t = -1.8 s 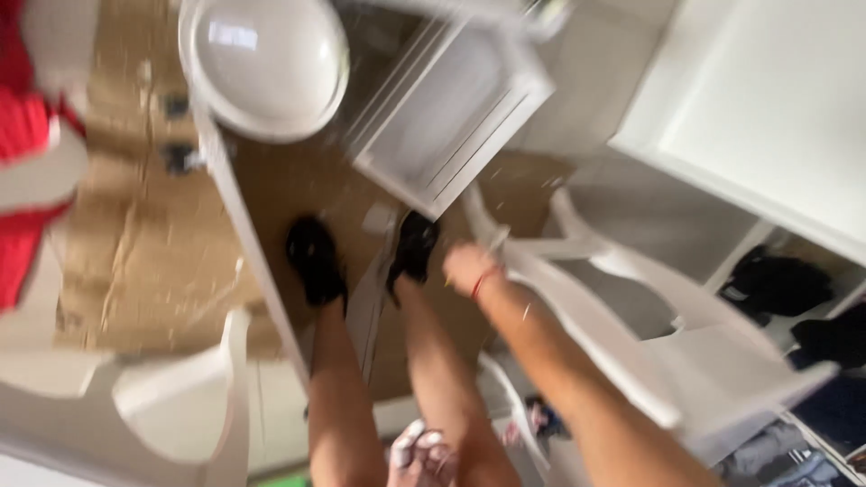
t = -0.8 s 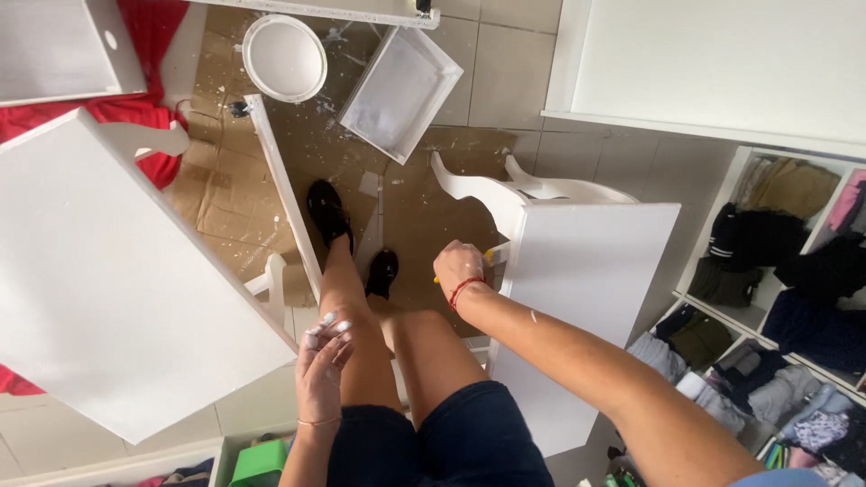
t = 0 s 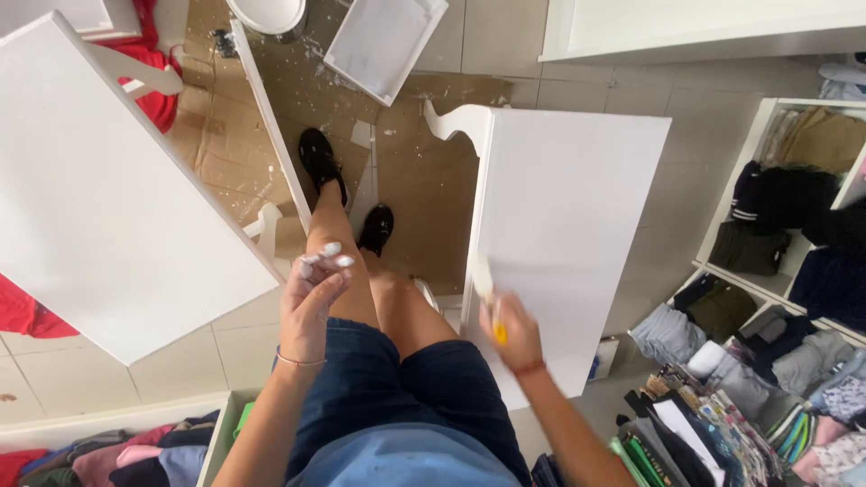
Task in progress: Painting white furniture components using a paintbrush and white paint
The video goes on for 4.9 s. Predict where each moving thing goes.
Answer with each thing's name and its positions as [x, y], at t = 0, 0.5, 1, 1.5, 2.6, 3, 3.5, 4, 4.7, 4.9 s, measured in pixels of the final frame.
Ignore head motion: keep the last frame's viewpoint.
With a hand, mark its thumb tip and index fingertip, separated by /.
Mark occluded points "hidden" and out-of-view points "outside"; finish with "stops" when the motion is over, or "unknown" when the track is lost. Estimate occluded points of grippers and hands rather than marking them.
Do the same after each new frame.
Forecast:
yellow-handled paintbrush: [491, 303] [599, 250] [523, 359] [496, 370] [486, 378] [477, 361] [471, 366] [472, 394] [473, 405] [461, 425]
left hand: [335, 276]/[331, 248] [379, 282]/[378, 253] [420, 285]/[422, 259] [455, 294]/[457, 267] [440, 284]/[442, 257] [434, 278]/[436, 251] [439, 275]/[441, 248] [438, 276]/[441, 248] [465, 301]/[468, 270] [473, 310]/[476, 280]
right hand: [482, 305]/[494, 310] [602, 250]/[606, 262] [521, 361]/[523, 363] [491, 362]/[497, 374] [478, 402]/[486, 411] [474, 380]/[476, 387] [465, 404]/[462, 389] [464, 416]/[465, 405] [464, 430]/[468, 425] [452, 450]/[456, 430]

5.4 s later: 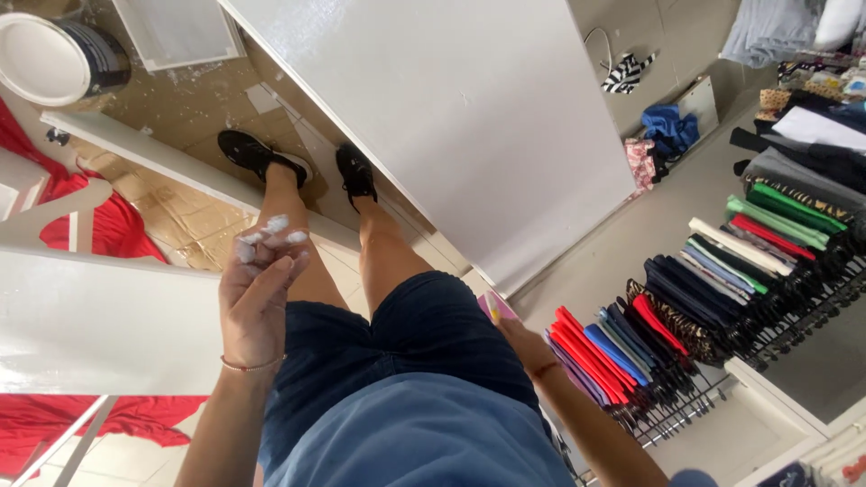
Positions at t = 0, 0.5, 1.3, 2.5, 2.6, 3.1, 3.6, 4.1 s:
yellow-handled paintbrush: [494, 313] [506, 306] [515, 304] outside outside outside [640, 109] [659, 213]
left hand: [286, 262]/[278, 227] [289, 259]/[284, 220] [295, 254]/[284, 217] [174, 239]/[169, 206] [179, 241]/[174, 208] [241, 258]/[222, 230] [278, 260]/[264, 230] [306, 270]/[294, 242]
right hand: [501, 340]/[497, 328] [507, 329]/[509, 322] [522, 302]/[523, 310] outside outside outside [644, 100]/[658, 110] [661, 208]/[670, 224]

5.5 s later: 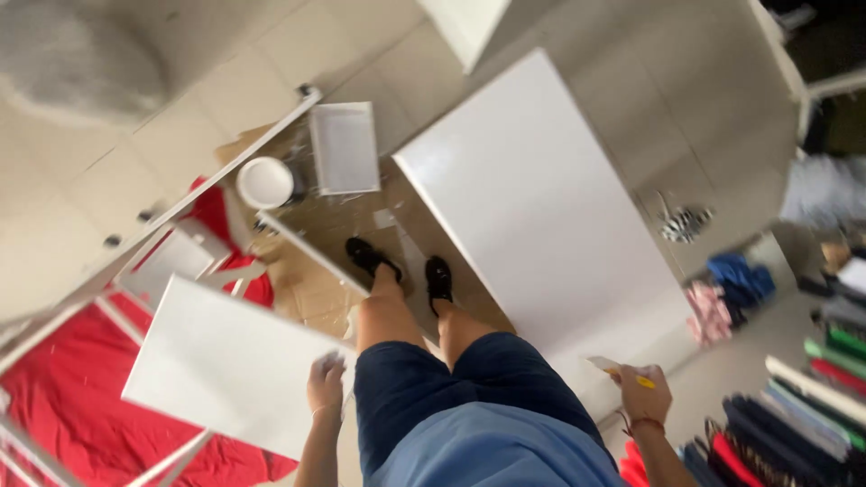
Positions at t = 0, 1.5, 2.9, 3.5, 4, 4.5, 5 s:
yellow-handled paintbrush: [622, 372] [283, 212] [317, 222] [309, 228] stops
short white board with casters: [322, 261] [325, 256] [350, 283] [347, 286] [340, 266] [343, 264] [348, 276]
left hand: [343, 364]/[338, 356] [309, 282]/[320, 285] [323, 278]/[313, 280] [321, 295]/[302, 298] [331, 287]/[307, 284] [327, 287]/[327, 283] [328, 292]/[305, 300]
right hand: [621, 370]/[628, 378] [284, 205]/[290, 205] [318, 219]/[320, 218] [310, 226]/[312, 225] [308, 229]/[310, 227] stops

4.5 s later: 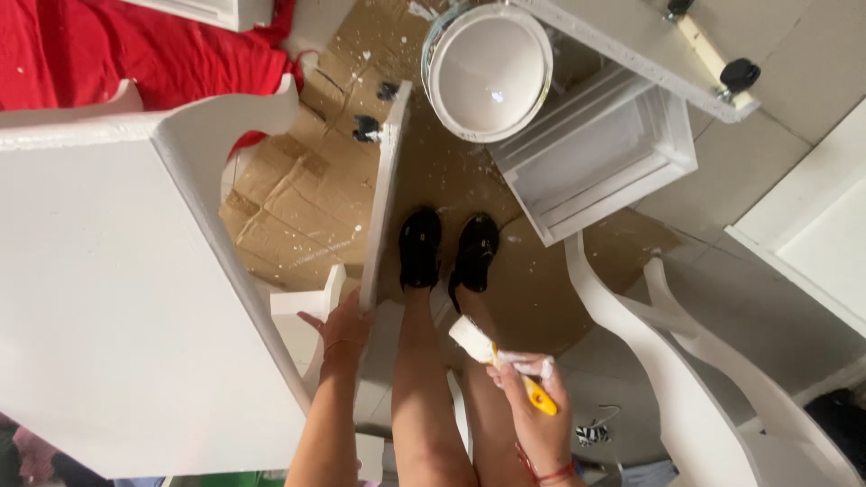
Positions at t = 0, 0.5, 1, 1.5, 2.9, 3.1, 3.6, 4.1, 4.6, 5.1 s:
yellow-handled paintbrush: [501, 363] [491, 362] [525, 417] outside hidden hidden hidden hidden outside outside
short white board with casters: [382, 216] [369, 240] [374, 296] stops
left hand: [365, 311]/[364, 289] [355, 306]/[310, 275] [421, 382]/[392, 343] outside outside outside outside outside outside outside
right hand: [505, 366]/[509, 364] [496, 371]/[507, 373] [533, 423]/[544, 427] outside unknown

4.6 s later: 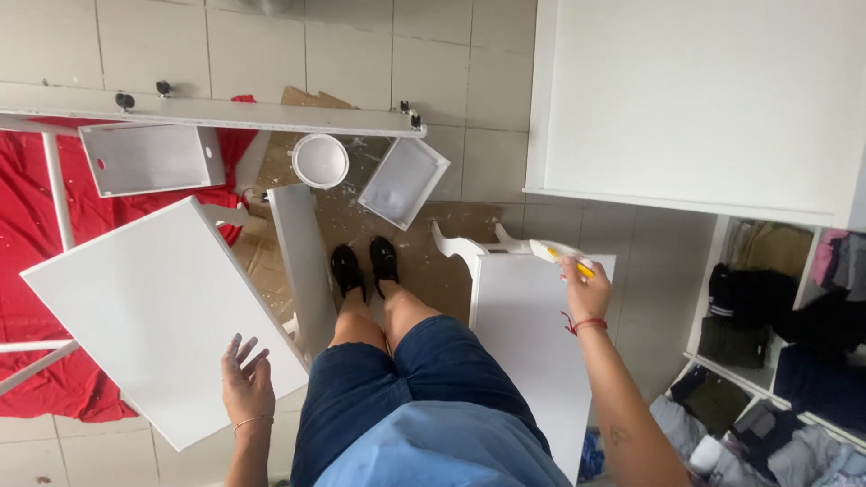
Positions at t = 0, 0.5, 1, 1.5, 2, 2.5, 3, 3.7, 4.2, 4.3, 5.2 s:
yellow-handled paintbrush: [562, 258] [600, 249] [510, 222] [682, 202] outside outside outside outside outside outside outside
left hand: [257, 362]/[238, 338] [260, 374]/[236, 351] [242, 371]/[223, 350] [254, 259]/[238, 234] outside outside outside outside outside outside outside
right hand: [567, 258]/[571, 264] [596, 244]/[599, 247] [514, 214]/[512, 223] [700, 199]/[687, 212] outside outside outside outside outside outside outside

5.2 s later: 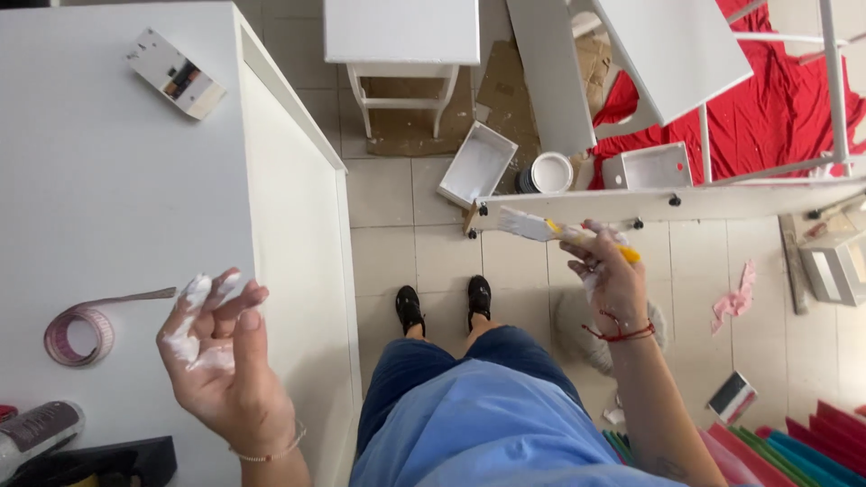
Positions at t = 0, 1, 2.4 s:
yellow-handled paintbrush: [568, 234] [698, 247] [779, 244]
left hand: [249, 312]/[203, 288] [562, 202]/[535, 171] outside
right hand: [602, 234]/[588, 231] [719, 253]/[716, 261] [787, 263]/[785, 265]

